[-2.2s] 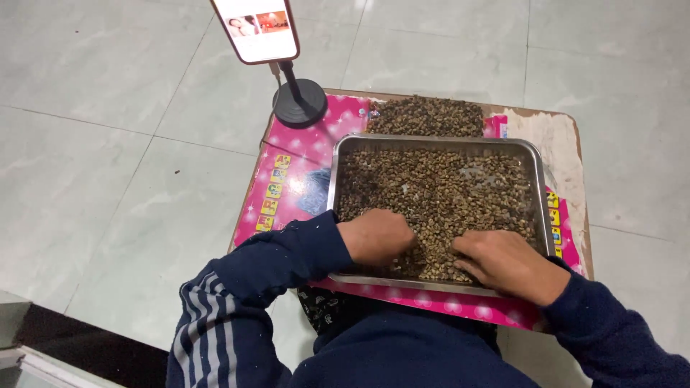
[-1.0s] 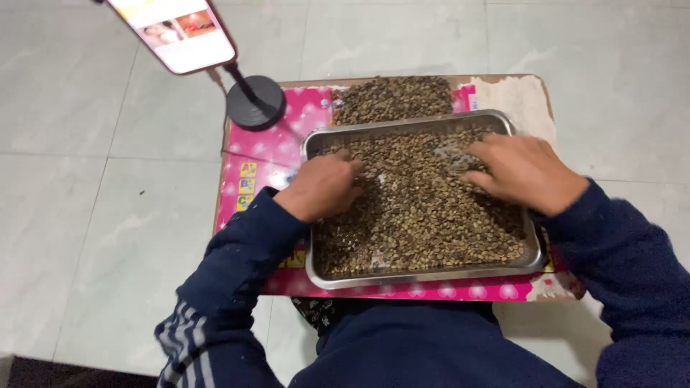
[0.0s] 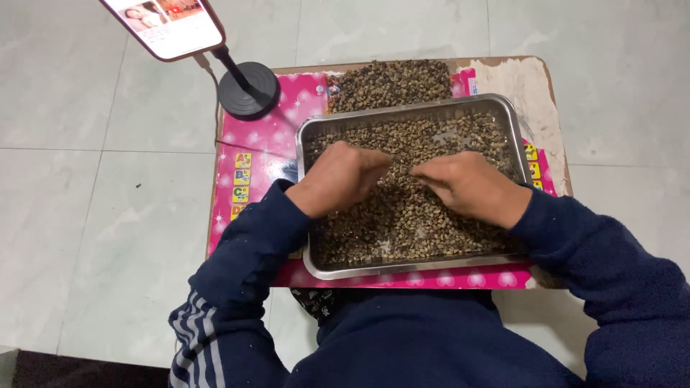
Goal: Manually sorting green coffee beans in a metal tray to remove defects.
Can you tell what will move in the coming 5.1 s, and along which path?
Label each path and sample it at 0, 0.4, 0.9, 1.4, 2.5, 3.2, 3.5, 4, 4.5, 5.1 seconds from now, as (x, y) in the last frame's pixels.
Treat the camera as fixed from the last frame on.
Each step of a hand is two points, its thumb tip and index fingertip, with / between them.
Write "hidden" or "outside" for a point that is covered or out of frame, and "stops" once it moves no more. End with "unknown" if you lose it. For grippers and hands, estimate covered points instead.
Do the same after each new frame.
left hand: (378, 169)/(387, 167) (382, 173)/(386, 168) (374, 181)/(380, 174) (385, 209)/(383, 205) (378, 187)/(382, 180) (400, 192)/(404, 199) (392, 190)/(391, 198) (398, 206)/(393, 209) (390, 227)/(389, 214) (397, 194)/(393, 207)
right hand: (426, 178)/(415, 178) (424, 157)/(413, 156) (423, 76)/(413, 65) (440, 219)/(435, 209) (418, 77)/(411, 63) (418, 196)/(417, 197) (416, 191)/(411, 188) (416, 200)/(410, 206) (416, 212)/(414, 204) (419, 194)/(422, 207)

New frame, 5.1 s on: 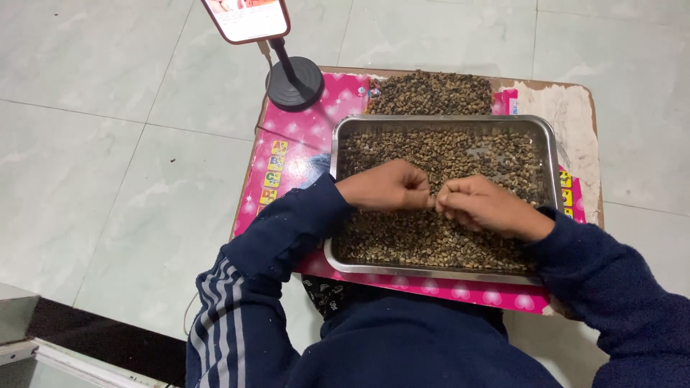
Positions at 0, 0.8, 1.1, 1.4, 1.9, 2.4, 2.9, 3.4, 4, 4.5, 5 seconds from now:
left hand: (423, 197)/(418, 209) (413, 218)/(416, 217) (396, 187)/(408, 188) (407, 156)/(418, 154) (408, 135)/(418, 122) (394, 190)/(404, 173) (413, 239)/(413, 239) (412, 208)/(413, 216) (407, 137)/(409, 145) (409, 217)/(407, 211) (419, 186)/(413, 179)
right hand: (444, 200)/(446, 213) (454, 208)/(450, 212) (451, 205)/(445, 209) (452, 203)/(439, 205) (473, 178)/(447, 180) (482, 104)/(473, 77) (452, 253)/(455, 240) (455, 234)/(454, 238) (456, 232)/(461, 232) (441, 219)/(436, 216) (463, 188)/(460, 172)

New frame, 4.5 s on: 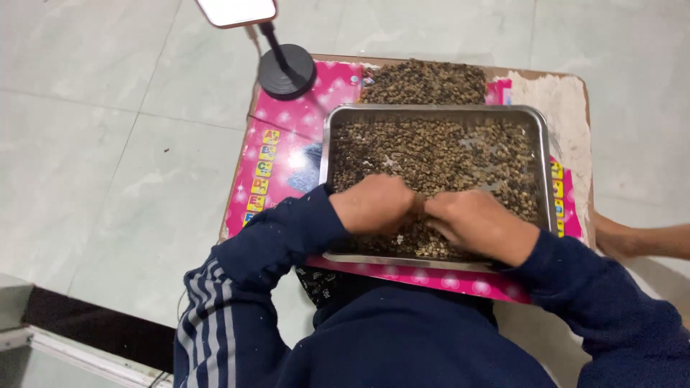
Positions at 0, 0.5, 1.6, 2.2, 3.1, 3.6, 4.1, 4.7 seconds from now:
left hand: (405, 216)/(403, 210) (415, 186)/(410, 178) (416, 189)/(416, 177) (419, 173)/(418, 173) (403, 172)/(410, 175) (394, 88)/(402, 77) (229, 8)/outside (178, 1)/(206, 0)
right hand: (436, 219)/(432, 216) (459, 188)/(457, 172) (466, 117)/(459, 111) (437, 201)/(437, 180) (432, 82)/(434, 84) (437, 79)/(434, 57) (454, 178)/(450, 172) (461, 186)/(455, 178)

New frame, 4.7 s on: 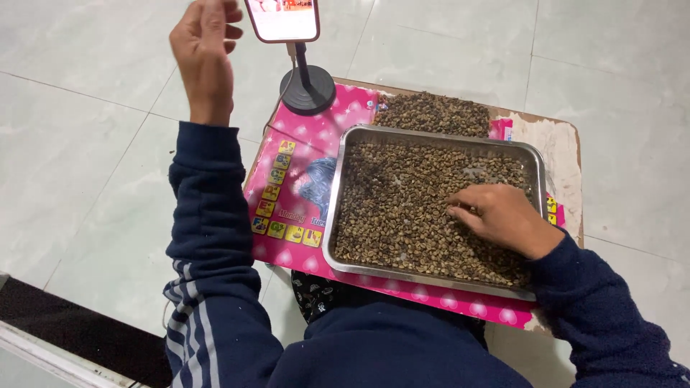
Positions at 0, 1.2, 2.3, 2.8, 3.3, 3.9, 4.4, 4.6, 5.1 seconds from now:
left hand: (213, 6)/(237, 9) (412, 219)/(413, 205) (407, 213)/(409, 210) (416, 211)/(412, 215) (398, 209)/(392, 195) (415, 188)/(414, 193) (395, 183)/(397, 184) (393, 160)/(400, 160) (390, 166)/(396, 157)
right hand: (456, 209)/(451, 201) (453, 211)/(449, 205) (450, 216)/(442, 210) (438, 226)/(436, 226) (438, 190)/(443, 189) (436, 199)/(436, 202) (458, 183)/(439, 177) (463, 194)/(433, 180) (464, 141)/(443, 131)

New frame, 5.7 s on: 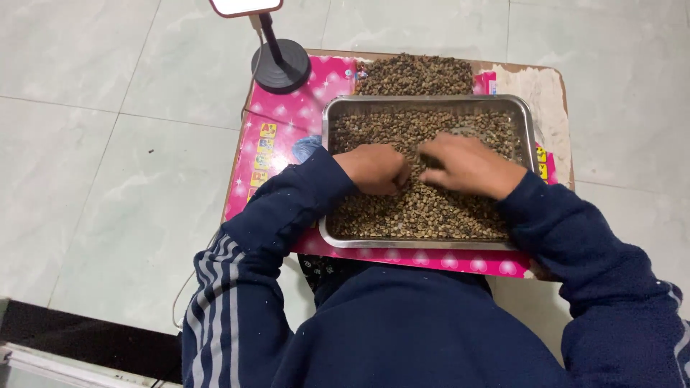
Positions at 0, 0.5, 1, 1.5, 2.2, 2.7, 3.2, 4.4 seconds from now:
left hand: (396, 190)/(396, 182) (370, 199)/(370, 177) (388, 187)/(380, 182) (373, 181)/(375, 177) (384, 195)/(387, 186) (386, 196)/(388, 190) (391, 150)/(391, 154) (396, 180)/(396, 175)
right hand: (423, 176)/(421, 151) (494, 216)/(489, 169) (429, 188)/(416, 183) (446, 155)/(438, 144) (430, 185)/(425, 181) (428, 185)/(425, 185) (431, 179)/(429, 184) (432, 194)/(430, 187)

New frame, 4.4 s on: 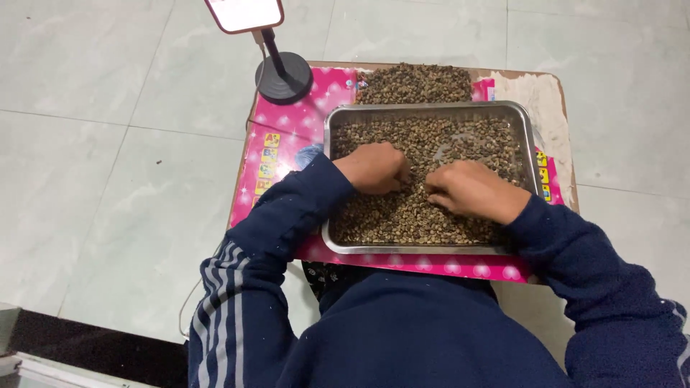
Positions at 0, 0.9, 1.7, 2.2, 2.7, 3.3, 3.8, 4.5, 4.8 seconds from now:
green coffee bean: hidden hidden hidden (423, 173) (421, 180) (426, 78) hidden hidden hidden
left hand: (398, 185)/(398, 180) (395, 105)/(394, 96) (396, 180)/(394, 177) (396, 170)/(401, 171) (386, 87)/(381, 94) (391, 166)/(389, 162) (397, 195)/(396, 188) (401, 177)/(395, 172) (395, 194)/(394, 190)
right hand: (434, 198)/(431, 192) (440, 186)/(431, 182) (425, 184)/(421, 169) (428, 173)/(429, 176) (433, 186)/(428, 183) (429, 86)/(432, 79) (426, 204)/(421, 184) (430, 178)/(427, 173) (425, 199)/(421, 190)

